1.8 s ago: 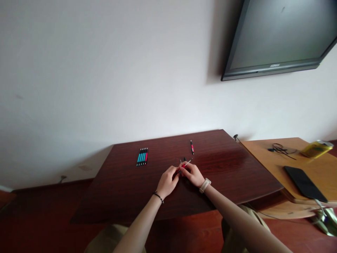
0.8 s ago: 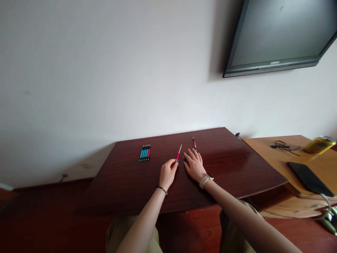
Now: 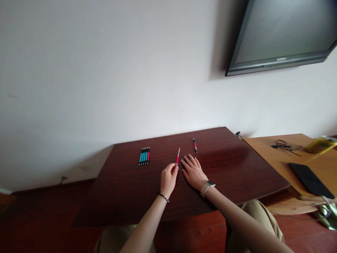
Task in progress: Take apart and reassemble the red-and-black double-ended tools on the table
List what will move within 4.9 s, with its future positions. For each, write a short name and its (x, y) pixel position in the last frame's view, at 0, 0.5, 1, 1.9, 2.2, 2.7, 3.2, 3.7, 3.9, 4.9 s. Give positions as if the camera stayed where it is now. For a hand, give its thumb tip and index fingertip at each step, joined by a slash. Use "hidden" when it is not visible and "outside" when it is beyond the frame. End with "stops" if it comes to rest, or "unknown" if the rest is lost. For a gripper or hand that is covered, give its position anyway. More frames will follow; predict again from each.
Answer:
red-and-black pen body: (177, 160) (177, 159) (179, 161) (181, 163) (183, 164) (182, 165) (183, 166) (185, 166) stops
left hand: (177, 167)/(179, 166) (177, 166)/(178, 165) (179, 168)/(180, 168) (179, 171)/(181, 170) (181, 173)/(183, 172) (181, 173)/(183, 173) (182, 172)/(184, 172) (182, 174)/(184, 174) stops
right hand: (184, 170)/(181, 160) (186, 167)/(183, 167) (191, 165)/(188, 161) (193, 157)/(195, 152) (191, 158)/(193, 154) (191, 158)/(192, 154) (195, 155)/(197, 150) stops

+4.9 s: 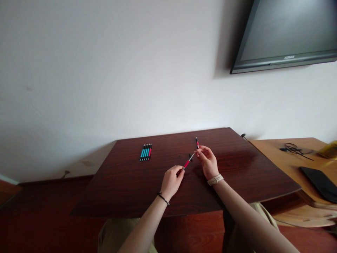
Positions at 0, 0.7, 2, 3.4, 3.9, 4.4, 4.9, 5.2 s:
red-and-black pen body: (187, 164) (186, 164) (175, 144) (175, 144) (175, 144) (176, 145) (181, 148) (182, 148)
black pen grip section: (190, 156) (190, 156) hidden hidden (183, 152) (183, 143) (192, 138) (191, 138)
left hand: (183, 171)/(185, 172) (183, 171)/(186, 171) (178, 149)/(178, 149) (176, 150)/(178, 149) (176, 149)/(177, 149) (176, 151)/(177, 149) (178, 153)/(180, 152) (179, 154)/(181, 152)
right hand: (199, 152)/(200, 147) (193, 156)/(195, 149) (192, 160)/(189, 157) (183, 155)/(180, 152) (186, 155)/(183, 151) (187, 142)/(189, 138) (197, 137)/(200, 134) (196, 137)/(199, 134)

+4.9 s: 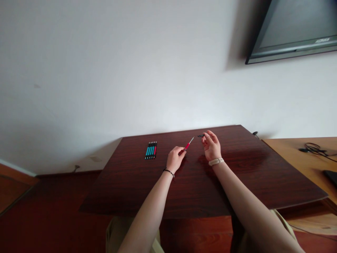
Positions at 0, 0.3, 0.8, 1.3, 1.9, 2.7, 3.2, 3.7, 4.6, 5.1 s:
red-and-black pen body: (187, 146) (189, 147) (189, 147) (190, 148) (190, 148) (186, 144) (184, 143) (181, 143) (177, 144) (178, 145)
black pen grip section: (201, 136) (200, 136) (200, 137) (198, 138) (198, 138) (198, 138) (191, 141) (188, 143) (185, 144) (186, 145)
left hand: (185, 152)/(186, 151) (186, 153)/(187, 151) (186, 153)/(188, 151) (186, 154)/(188, 151) (187, 154)/(188, 151) (181, 148)/(182, 147) (180, 146)/(178, 144) (175, 143)/(174, 142) (180, 145)/(179, 143) (182, 147)/(181, 145)
right hand: (206, 135)/(209, 132) (205, 135)/(208, 133) (204, 136)/(207, 132) (203, 136)/(205, 132) (203, 136)/(205, 132) (203, 136)/(205, 136) (195, 141)/(198, 137) (190, 144)/(193, 139) (188, 146)/(190, 141) (188, 147)/(189, 141)

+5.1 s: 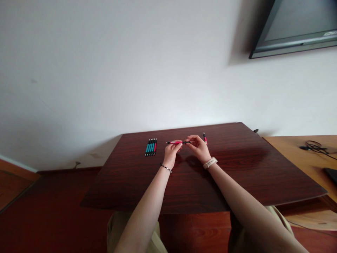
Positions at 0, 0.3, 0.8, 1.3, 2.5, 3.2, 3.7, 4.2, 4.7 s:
right hand: (187, 144)/(189, 138) (187, 144)/(189, 139) (188, 143)/(188, 139) (188, 143)/(188, 139) (186, 144)/(187, 141) (187, 144)/(186, 145) (185, 146)/(185, 142) (185, 145)/(185, 143) (186, 144)/(187, 146)

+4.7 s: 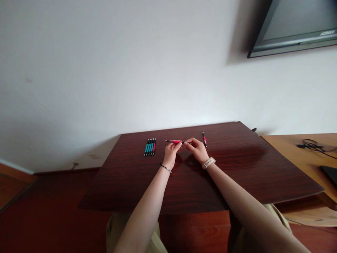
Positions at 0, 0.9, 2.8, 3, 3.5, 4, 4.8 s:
small silver pen tip: hidden hidden (191, 154) (191, 154) (191, 154) (190, 149) (188, 142)
right hand: (185, 144)/(186, 146) (186, 144)/(187, 143) (198, 136)/(197, 144) (194, 143)/(195, 148) (187, 149)/(187, 148) (187, 151)/(186, 151) (189, 142)/(190, 140)

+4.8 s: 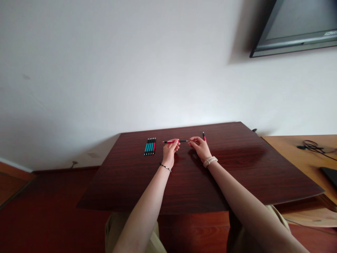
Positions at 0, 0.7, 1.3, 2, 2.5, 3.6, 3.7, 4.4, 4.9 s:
right hand: (190, 141)/(190, 140) (190, 142)/(191, 139) (188, 143)/(188, 142) (188, 142)/(189, 137) (193, 138)/(191, 135) (187, 144)/(187, 141) (187, 143)/(187, 142) (189, 140)/(191, 147) (191, 139)/(194, 149)

